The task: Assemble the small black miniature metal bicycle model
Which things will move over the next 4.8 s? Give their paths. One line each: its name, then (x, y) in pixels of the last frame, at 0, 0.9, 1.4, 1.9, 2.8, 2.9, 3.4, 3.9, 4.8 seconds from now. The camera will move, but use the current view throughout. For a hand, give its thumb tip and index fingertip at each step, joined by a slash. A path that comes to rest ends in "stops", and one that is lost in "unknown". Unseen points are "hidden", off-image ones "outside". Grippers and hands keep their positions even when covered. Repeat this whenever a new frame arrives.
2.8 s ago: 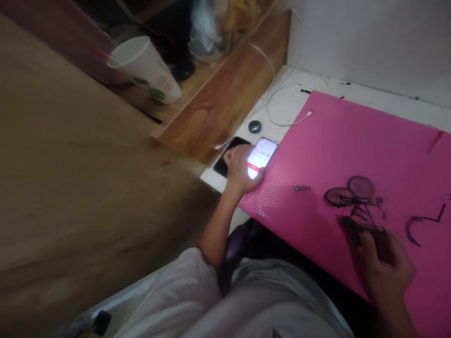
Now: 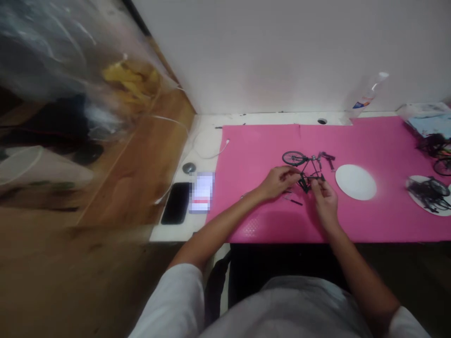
black miniature bicycle frame: (307, 169) (268, 156) (263, 152) (270, 150) (279, 157) (278, 158) stops
miniature spoked wheel: (279, 173) (279, 173) (286, 166) stops
left hand: (299, 175)/(299, 175) (275, 162)/(271, 157) (271, 160)/(267, 155) (279, 157)/(272, 156) (283, 167)/(279, 158) (283, 168)/(279, 158) (283, 167)/(278, 160) (284, 168)/(279, 164) (285, 171)/(278, 161)
right hand: (312, 181)/(308, 180) (287, 164)/(285, 163) (286, 168)/(284, 166) (283, 168)/(284, 157) (282, 169)/(281, 164) (282, 170)/(281, 164) (284, 169)/(288, 164) (285, 168)/(282, 168) (283, 168)/(284, 168)

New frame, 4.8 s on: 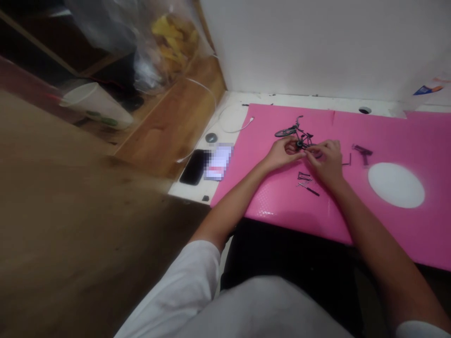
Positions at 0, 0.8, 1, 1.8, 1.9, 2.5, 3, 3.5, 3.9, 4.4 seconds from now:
left hand: (307, 153)/(301, 144) (304, 145)/(302, 137) (302, 144)/(301, 137) (306, 148)/(305, 141) (306, 148)/(305, 142) (306, 147)/(303, 142) (302, 146)/(300, 139) (302, 147)/(299, 137) (303, 151)/(301, 138) (302, 154)/(303, 138)
right hand: (306, 151)/(306, 151) (307, 152)/(304, 150) (308, 152)/(302, 149) (304, 154)/(300, 155) (304, 154)/(300, 155) (304, 158)/(303, 155) (305, 156)/(302, 154) (316, 149)/(315, 148) (308, 156)/(307, 153) (306, 157)/(307, 156)

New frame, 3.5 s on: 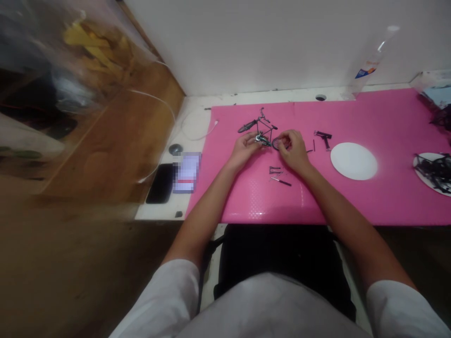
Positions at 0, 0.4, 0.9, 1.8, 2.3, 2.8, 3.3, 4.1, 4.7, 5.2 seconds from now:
small black rectangular bicycle part: (275, 170) (275, 170) (275, 170) (275, 170) (274, 169) (271, 158) (271, 148) (269, 148) (267, 156) (267, 156)
right hand: (279, 141)/(278, 140) (273, 150)/(271, 146) (272, 150)/(272, 150) (271, 151)/(269, 149) (269, 173)/(272, 168) (268, 163)/(267, 161) (271, 149)/(268, 149) (275, 150)/(273, 148) (272, 142)/(271, 143) (269, 146)/(271, 146)

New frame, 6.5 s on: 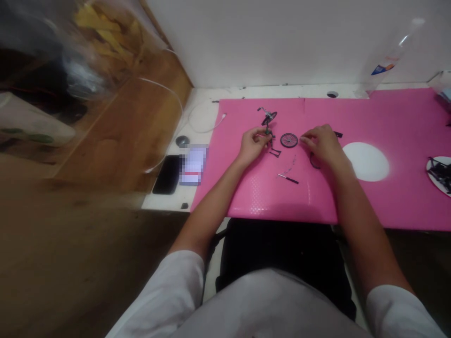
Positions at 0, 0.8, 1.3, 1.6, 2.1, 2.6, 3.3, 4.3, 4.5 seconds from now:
black miniature bicycle frame: (268, 129) (265, 126) (265, 123) (269, 125) (274, 131) stops
small black-handled screwdriver: (290, 178) (286, 176) (284, 167) (285, 157) (287, 135) (286, 137) (287, 138) (285, 138) (284, 140)
left hand: (272, 135)/(271, 131) (269, 132)/(267, 128) (270, 131)/(267, 126) (272, 133)/(271, 128) (279, 140)/(277, 136) (280, 141)/(277, 137) stops
right hand: (298, 138)/(301, 142) (283, 181)/(289, 179) (275, 168)/(284, 169) (279, 149)/(284, 153) (290, 130)/(287, 134) (289, 131)/(285, 136) (289, 130)/(286, 134) (284, 136)/(285, 143) (288, 135)/(288, 149)

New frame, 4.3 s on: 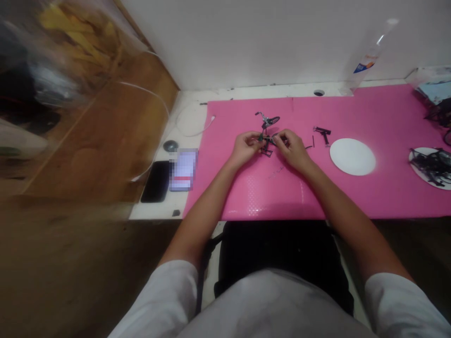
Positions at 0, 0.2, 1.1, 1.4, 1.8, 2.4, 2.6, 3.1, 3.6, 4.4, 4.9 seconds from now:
black miniature bicycle frame: (265, 132) (266, 133) (266, 134) (265, 133) (265, 134) (259, 129) (257, 128) (257, 128) (255, 127) (254, 128) (233, 117)
small black-handled screwdriver: (275, 137) (274, 139) (277, 138) (279, 138) (279, 139) (289, 135) (290, 138) hidden hidden (286, 142) (286, 142)
left hand: (269, 142)/(265, 138) (270, 143)/(266, 139) (270, 142)/(266, 139) (269, 142)/(266, 138) (270, 143)/(267, 139) (266, 138)/(262, 133) (264, 136)/(259, 131) (264, 135)/(258, 132) (264, 134)/(257, 131) (263, 133)/(256, 130) (243, 118)/(236, 117)
right hand: (273, 135)/(275, 142) (277, 134)/(278, 148) (272, 136)/(274, 142) (274, 139)/(273, 138) (278, 140)/(273, 139) (282, 135)/(281, 135) (281, 138)/(283, 139) (267, 152)/(268, 149) (266, 156)/(266, 152) (299, 123)/(298, 114) (271, 143)/(269, 143)

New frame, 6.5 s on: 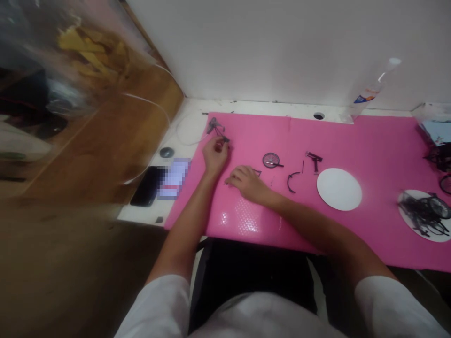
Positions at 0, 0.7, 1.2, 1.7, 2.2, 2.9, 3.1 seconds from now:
black miniature bicycle frame: (219, 134) (235, 131) (248, 144) (255, 147) (256, 148) stops
small gray metal piece: (228, 184) (258, 162) (261, 158) (260, 157) (261, 157) stops
left hand: (227, 143)/(225, 140) (241, 142)/(241, 139) (260, 153)/(254, 148) (262, 156)/(258, 152) (263, 157)/(260, 154) stops
right hand: (229, 182)/(225, 182) (263, 163)/(258, 162) (265, 160)/(262, 157) (265, 162)/(261, 159) (266, 162)/(261, 159) stops

